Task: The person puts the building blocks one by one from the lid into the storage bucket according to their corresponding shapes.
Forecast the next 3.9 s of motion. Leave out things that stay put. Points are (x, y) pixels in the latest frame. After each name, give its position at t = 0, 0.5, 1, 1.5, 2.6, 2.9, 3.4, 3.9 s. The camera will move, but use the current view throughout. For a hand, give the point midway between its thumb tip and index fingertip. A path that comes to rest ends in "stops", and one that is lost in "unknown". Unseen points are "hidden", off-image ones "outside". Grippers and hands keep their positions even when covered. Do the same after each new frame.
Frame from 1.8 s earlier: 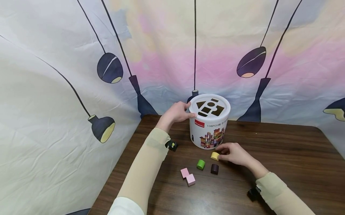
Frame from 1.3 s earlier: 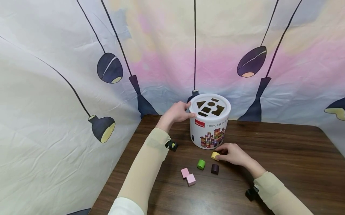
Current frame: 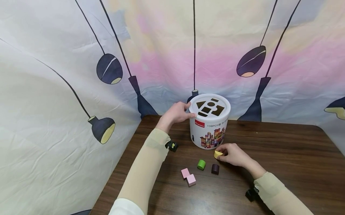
yellow cube block: (218, 155) (219, 150) (220, 143) (218, 123) (204, 109) stops
right hand: (213, 156) (214, 151) (215, 144) (214, 123) (200, 110) stops

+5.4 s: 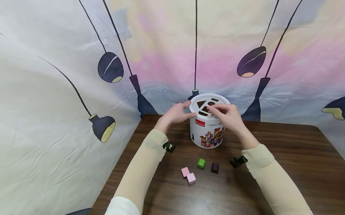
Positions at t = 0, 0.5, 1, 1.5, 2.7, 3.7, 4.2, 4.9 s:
dark brown cylinder block: (215, 168) (215, 168) (215, 168) (215, 168) (215, 168) (214, 167) (214, 157) (218, 130)
right hand: (205, 108) (213, 122) (211, 145) (210, 161) (211, 166) (210, 167) (210, 157) (215, 129)

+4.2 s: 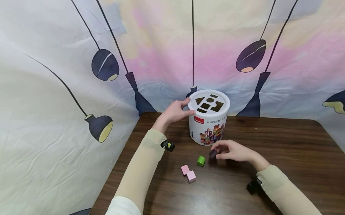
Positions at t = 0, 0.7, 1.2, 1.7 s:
dark brown cylinder block: (213, 155) (218, 127) (216, 106) (212, 96)
right hand: (210, 154) (214, 126) (212, 103) (208, 93)

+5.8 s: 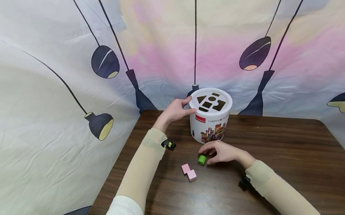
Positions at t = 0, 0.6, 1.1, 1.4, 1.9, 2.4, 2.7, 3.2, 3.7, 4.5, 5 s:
green cylinder block: (202, 160) (202, 161) (202, 161) (202, 160) (206, 152) (210, 142) (214, 136) (219, 113) (217, 99) (212, 96) (213, 96)
right hand: (199, 159) (198, 161) (198, 162) (197, 161) (202, 153) (206, 142) (210, 134) (216, 112) (212, 97) (207, 94) (207, 94)

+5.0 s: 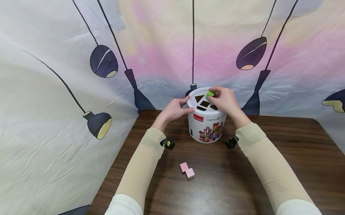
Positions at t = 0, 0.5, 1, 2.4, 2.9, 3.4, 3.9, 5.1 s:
right hand: (204, 93) (204, 94) (205, 94) (206, 103) (196, 132) (186, 170) stops

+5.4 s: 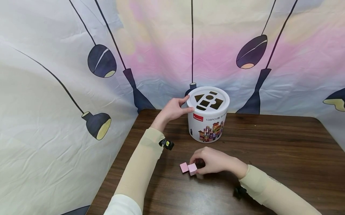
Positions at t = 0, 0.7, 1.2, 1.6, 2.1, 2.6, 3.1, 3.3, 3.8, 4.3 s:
light pink cube block: (192, 169) (199, 156) (203, 140) (205, 120) (206, 103) (205, 100) (205, 101) (205, 101) hidden hidden
right hand: (189, 170) (195, 156) (199, 141) (201, 121) (201, 102) stops

